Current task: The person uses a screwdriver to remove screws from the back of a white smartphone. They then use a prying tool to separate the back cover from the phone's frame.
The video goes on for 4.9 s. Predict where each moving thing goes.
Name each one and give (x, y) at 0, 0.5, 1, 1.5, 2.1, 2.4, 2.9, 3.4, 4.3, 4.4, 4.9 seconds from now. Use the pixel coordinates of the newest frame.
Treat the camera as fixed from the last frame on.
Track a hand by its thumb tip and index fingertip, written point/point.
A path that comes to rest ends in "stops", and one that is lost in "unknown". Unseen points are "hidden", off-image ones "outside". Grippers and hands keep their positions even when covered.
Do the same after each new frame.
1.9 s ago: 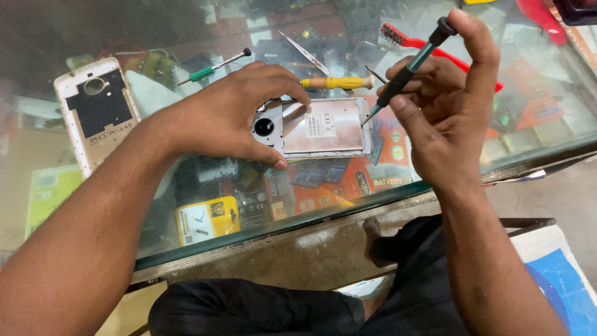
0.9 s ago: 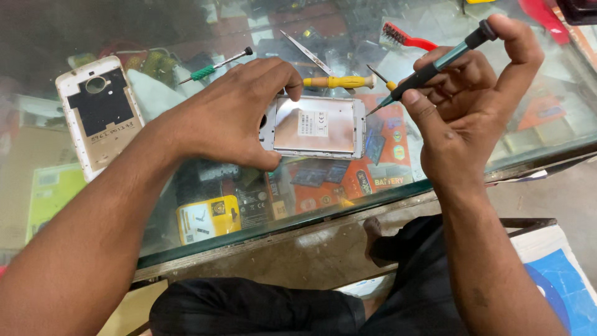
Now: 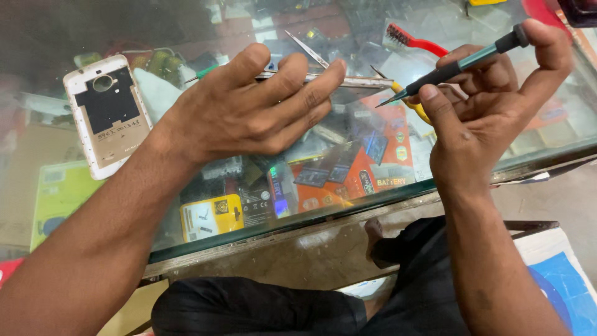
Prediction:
white smartphone with exposed silver back: (322, 80) (319, 78) (317, 72) (317, 81) (307, 121) (304, 130) (302, 129) stops
black and teal screwdriver: (450, 70) (451, 72) (455, 70) (452, 70) (449, 86) (434, 119) (418, 148) (406, 152) stops
left hand: (321, 99)/(313, 79) (316, 100)/(309, 89) (310, 89)/(308, 83) (320, 104)/(307, 93) (271, 158)/(308, 98) (272, 167)/(308, 108) (285, 167)/(312, 100) (280, 166)/(309, 101) (278, 154)/(300, 87) (278, 124)/(297, 82) (269, 100)/(292, 79)
right hand: (426, 93)/(518, 56) (429, 95)/(513, 59) (439, 101)/(518, 64) (438, 98)/(505, 74) (448, 98)/(495, 91) (431, 123)/(449, 111) (410, 149)/(423, 131) (401, 155)/(412, 137) (398, 153)/(407, 137) (400, 152)/(408, 137) (404, 153)/(412, 139)

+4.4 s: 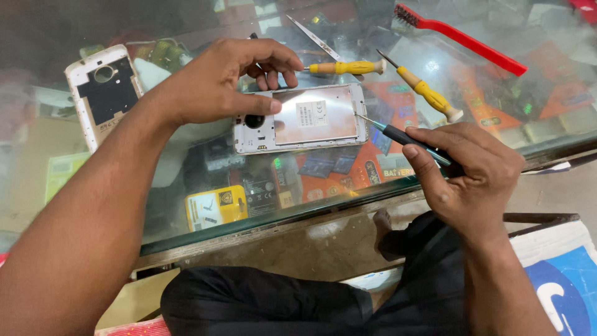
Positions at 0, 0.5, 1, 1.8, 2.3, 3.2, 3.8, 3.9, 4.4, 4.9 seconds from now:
black and teal screwdriver: (409, 142) (411, 141) (412, 141) (412, 141) (447, 54) (395, 52) (380, 56) (383, 53) stops
left hand: (282, 114)/(300, 70) (272, 89)/(295, 67) (273, 93)/(298, 67) (277, 107)/(297, 69) (284, 121)/(299, 72) stops
right hand: (407, 141)/(416, 126) (412, 143)/(421, 128) (412, 139)/(419, 124) (412, 139)/(421, 126) (438, 70)/(455, 46) (382, 66)/(438, 5) (364, 89)/outside (372, 86)/(422, 1) (363, 96)/outside (373, 90)/outside

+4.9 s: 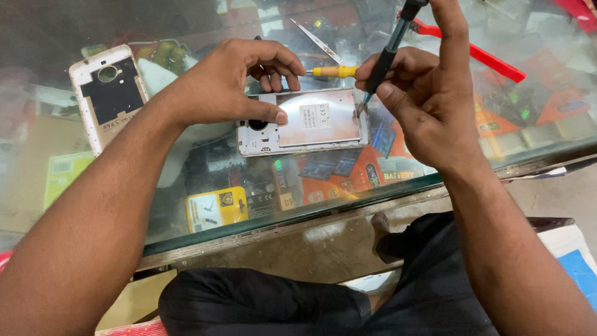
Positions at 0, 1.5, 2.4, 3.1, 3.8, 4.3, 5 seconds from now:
white smartphone with exposed silver back: (302, 121) (302, 120) (302, 121) (303, 121) (289, 117) (291, 107) (295, 105)
black and teal screwdriver: (386, 59) (391, 60) (391, 59) (433, 38) (412, 51) (358, 66) (349, 73)
yellow-handled screwdriver: (343, 71) (343, 71) (343, 71) (343, 71) (344, 71) (319, 62) (319, 62)
left hand: (284, 126)/(300, 75) (284, 126)/(301, 75) (283, 127)/(299, 77) (287, 137)/(304, 75) (248, 118)/(296, 88) (285, 95)/(291, 49) (287, 99)/(292, 54)
right hand: (373, 93)/outside (370, 90)/(429, 8) (374, 92)/(433, 19) (409, 65)/(508, 6) (392, 80)/(467, 17) (343, 97)/(394, 23) (338, 101)/(381, 32)

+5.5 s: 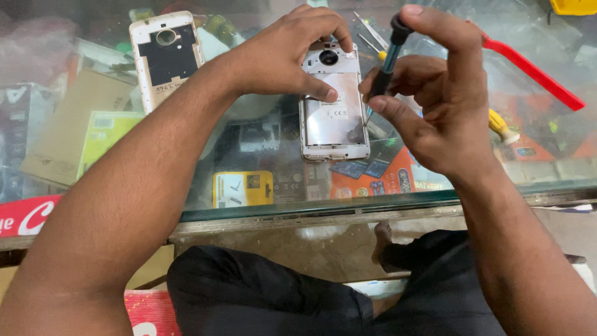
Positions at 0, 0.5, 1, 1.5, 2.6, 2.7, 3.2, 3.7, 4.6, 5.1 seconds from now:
black and teal screwdriver: (384, 74) (393, 73) (394, 73) (397, 79) (398, 74) (393, 75) (394, 77) (400, 71) (400, 69) (395, 76)
right hand: (370, 103)/(417, 31) (366, 102)/(428, 31) (367, 103)/(432, 37) (388, 106)/(450, 21) (363, 108)/(435, 34) (365, 107)/(428, 35) (359, 115)/(432, 39) (388, 99)/(447, 13) (385, 92)/(441, 21) (368, 108)/(436, 32)

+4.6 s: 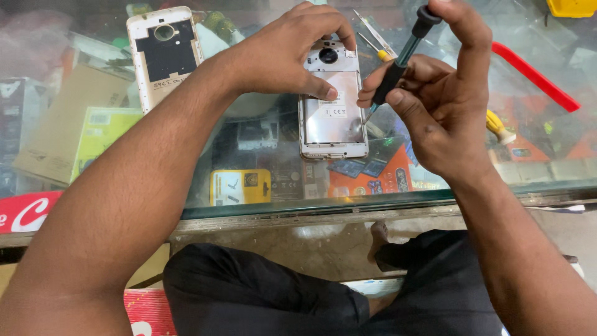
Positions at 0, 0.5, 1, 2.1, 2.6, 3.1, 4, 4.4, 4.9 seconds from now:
white smartphone with exposed silver back: (332, 99) (331, 98) (331, 99) (331, 99) (331, 98) (332, 99) (325, 110) stops
black and teal screwdriver: (398, 68) (394, 75) (394, 70) (394, 69) (402, 71) (405, 62) (373, 87) stops
small green and silver screwdriver: hidden hidden hidden hidden hidden hidden hidden (296, 37) (326, 39)
left hand: (329, 100)/(344, 49) (327, 101)/(344, 50) (326, 102)/(344, 48) (326, 102)/(343, 50) (327, 102)/(343, 49) (327, 99)/(344, 49) (310, 33)/(313, 26) (297, 17)/(293, 9) (305, 7)/(299, 14)
right hand: (384, 91)/(440, 21) (367, 107)/(435, 32) (383, 96)/(436, 23) (372, 101)/(436, 37) (368, 100)/(447, 35) (388, 82)/(408, 51) (430, 39)/(440, 32) outside (400, 24)/(394, 9)

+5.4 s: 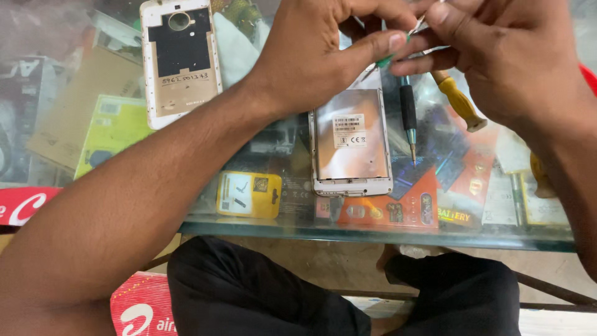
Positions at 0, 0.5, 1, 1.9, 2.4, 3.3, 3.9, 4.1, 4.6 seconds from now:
white smartphone with exposed silver back: (349, 125) (343, 105) (337, 82) stops
small green and silver screwdriver: (401, 45) (449, 9) (408, 50) (403, 47) (395, 53) (392, 52) stops
left hand: (402, 45)/(408, 36) (356, 114)/(368, 54) (351, 82)/(353, 29) (351, 82)/(350, 31) (348, 83)/(350, 31) stops
right hand: (439, 5)/(415, 17) outside (399, 72)/outside (393, 72)/outside (377, 94)/(429, 6) (388, 83)/(411, 6) (386, 81)/outside (387, 79)/outside (390, 83)/outside

